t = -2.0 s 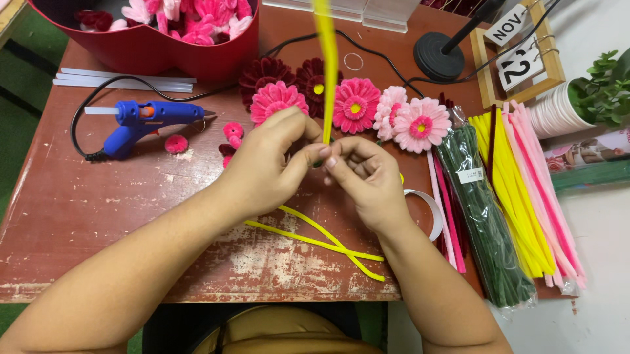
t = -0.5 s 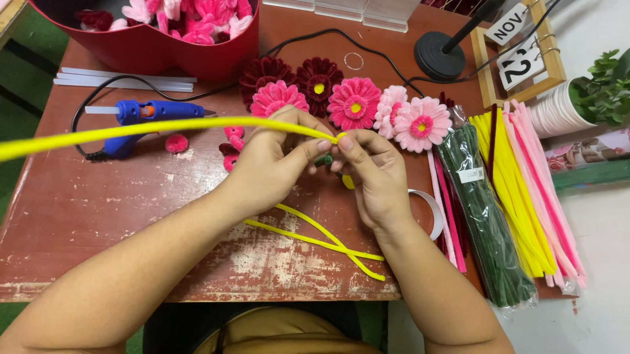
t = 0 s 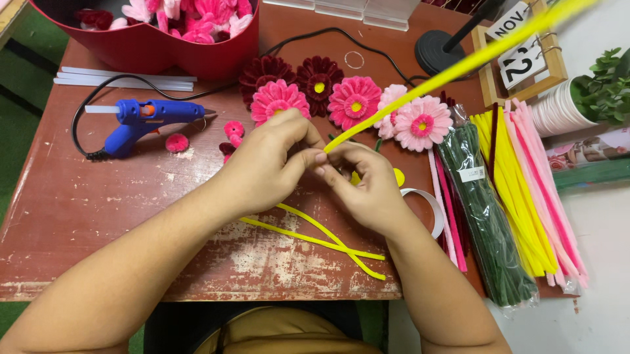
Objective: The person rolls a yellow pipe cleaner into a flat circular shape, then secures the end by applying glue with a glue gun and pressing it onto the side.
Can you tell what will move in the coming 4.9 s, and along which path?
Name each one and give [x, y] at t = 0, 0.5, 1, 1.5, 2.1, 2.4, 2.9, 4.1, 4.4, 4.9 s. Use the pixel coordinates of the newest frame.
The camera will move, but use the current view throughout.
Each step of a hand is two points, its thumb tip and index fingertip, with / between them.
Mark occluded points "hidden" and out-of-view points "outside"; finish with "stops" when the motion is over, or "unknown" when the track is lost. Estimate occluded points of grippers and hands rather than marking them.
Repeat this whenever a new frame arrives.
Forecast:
yellow pipe cleaner: [443, 79] [221, 85] [245, 99] [316, 81] [319, 79] [253, 67] [245, 84] [335, 79] [280, 69] [268, 79]
left hand: [323, 150]/[318, 151] [321, 128]/[320, 123] [327, 134]/[328, 129] [325, 146]/[321, 146] [318, 155]/[311, 158] [319, 131]/[321, 139] [323, 133]/[321, 139] [317, 156]/[313, 155] [316, 133]/[318, 140] [325, 134]/[322, 143]
right hand: [318, 166]/[319, 163] [343, 142]/[335, 131] [344, 141]/[340, 138] [321, 164]/[325, 160] [323, 158]/[322, 159] [333, 148]/[327, 138] [339, 139]/[337, 139] [325, 156]/[325, 160] [341, 141]/[330, 131] [339, 141]/[338, 141]

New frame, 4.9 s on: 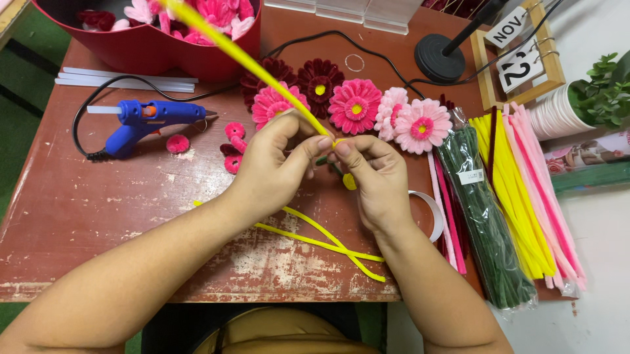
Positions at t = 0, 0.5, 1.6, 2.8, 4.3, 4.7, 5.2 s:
yellow pipe cleaner: [271, 81] [322, 84] [251, 83] [337, 90] [331, 88] [335, 88] [314, 84]
left hand: [327, 136]/[324, 144] [316, 156]/[307, 155] [328, 142]/[323, 147] [319, 167]/[310, 167] [315, 161]/[307, 163] [316, 157]/[310, 158] [325, 139]/[318, 142]
right hand: [340, 142]/[339, 143] [322, 163]/[325, 164] [339, 143]/[339, 145] [319, 179]/[320, 178] [313, 174]/[316, 173] [323, 163]/[320, 164] [331, 146]/[329, 145]

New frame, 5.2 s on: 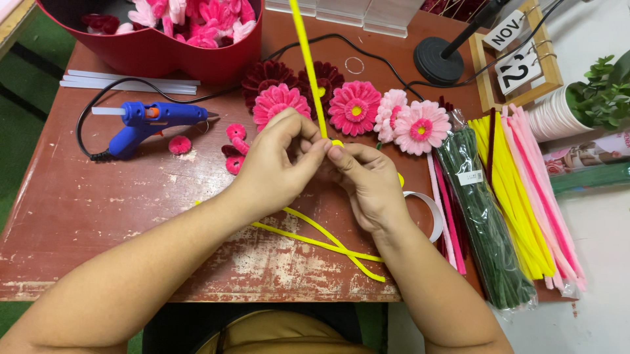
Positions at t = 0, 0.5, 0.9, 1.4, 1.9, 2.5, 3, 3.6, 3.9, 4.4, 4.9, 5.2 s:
yellow pipe cleaner: [314, 87] [321, 95] [341, 113] [350, 113] [321, 91] [320, 94] [358, 122] [333, 96] [325, 95] [324, 101] [347, 125] [350, 149]
left hand: [325, 140]/[318, 144] [319, 139]/[316, 142] [316, 162]/[311, 166] [318, 164]/[313, 165] [321, 131]/[319, 133] [326, 135]/[324, 137] [322, 162]/[318, 164] [322, 142]/[321, 142] [325, 137]/[322, 137] [326, 138]/[324, 140] [317, 161]/[313, 166] [312, 175]/[304, 176]
right hand: [331, 147]/[329, 146] [322, 156]/[325, 158] [313, 181]/[316, 181] [321, 171]/[319, 171] [336, 149]/[328, 138] [332, 148]/[331, 150] [316, 180]/[320, 177] [363, 131]/[334, 144] [335, 147]/[330, 142] [327, 147]/[329, 150] [313, 179]/[319, 176] [311, 193]/[316, 187]

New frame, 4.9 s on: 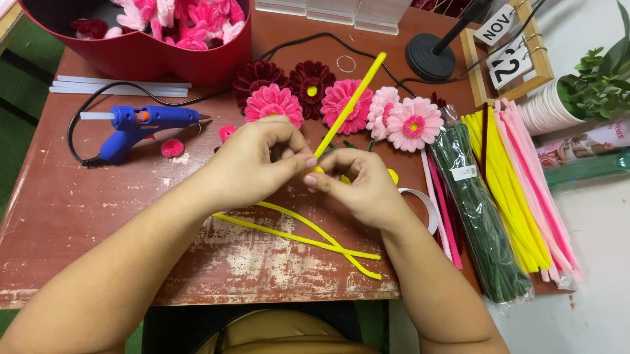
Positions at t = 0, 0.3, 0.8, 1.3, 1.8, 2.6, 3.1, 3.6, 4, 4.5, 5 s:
yellow pipe cleaner: [338, 124] [341, 148] [317, 108] [320, 102] [316, 104] [336, 151] [315, 111] [321, 110] [313, 113] [328, 131] [333, 153]
left hand: [308, 160]/[304, 165] [304, 174]/[296, 176] [307, 141]/[307, 144] [318, 140]/[316, 142] [318, 137]/[316, 141] [309, 174]/[299, 178] [310, 137]/[311, 139] [316, 138]/[314, 140] [317, 137]/[315, 143] [315, 152]/[312, 156] [311, 171]/[304, 175]
right hand: [306, 179]/[312, 175] [304, 193]/[309, 187] [334, 142]/[317, 144] [324, 146]/[319, 146] [321, 146]/[322, 152] [305, 193]/[308, 189] [348, 133]/[321, 141] [325, 149]/[323, 146] [326, 146]/[326, 150] [314, 167]/[318, 168] [312, 187]/[317, 181]

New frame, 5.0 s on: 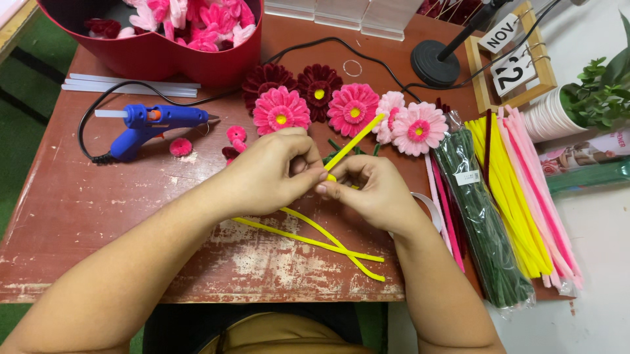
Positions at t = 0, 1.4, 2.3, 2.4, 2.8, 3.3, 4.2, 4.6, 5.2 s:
yellow pipe cleaner: [340, 155] [325, 122] [334, 160] [335, 162] [323, 129] [328, 128] [336, 151] [331, 164] [325, 132]
left hand: [318, 173]/[311, 176] [327, 141]/[324, 145] [319, 174]/[315, 176] [319, 178]/[313, 180] [318, 136]/[319, 138] [328, 140]/[326, 142] [323, 162]/[320, 166] [319, 177]/[313, 177] [319, 133]/[320, 136]
right hand: [318, 188]/[323, 183] [331, 150]/[333, 155] [315, 192]/[320, 190] [314, 194]/[319, 193] [347, 145]/[328, 152] [330, 149]/[328, 149] [319, 177]/[325, 177] [317, 192]/[322, 190] [349, 143]/[330, 136]

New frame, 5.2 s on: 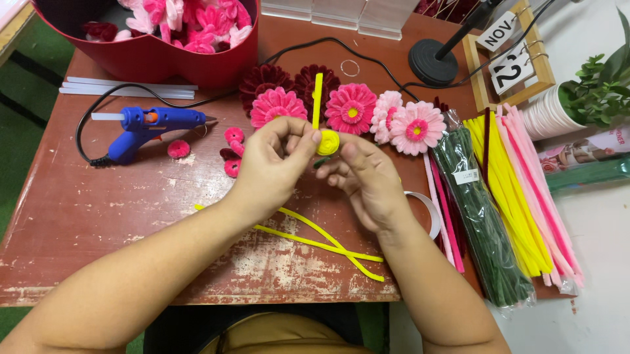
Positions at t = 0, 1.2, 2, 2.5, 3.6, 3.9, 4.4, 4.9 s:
yellow pipe cleaner: [322, 133] [329, 149] [329, 153] [331, 141] [333, 155] [329, 167] [331, 175] [327, 141]
left hand: [316, 134]/[317, 137] [321, 149]/[318, 152] [318, 158]/[313, 161] [322, 143]/[322, 147] [322, 146]/[321, 148] [321, 162]/[319, 166] [320, 173]/[314, 177] [317, 133]/[316, 138]
right hand: [347, 144]/[328, 136] [319, 164]/[323, 166] [324, 167]/[322, 168] [327, 150]/[324, 150] [320, 162]/[325, 164] [317, 180]/[322, 179] [316, 191]/[321, 187] [327, 151]/[322, 144]

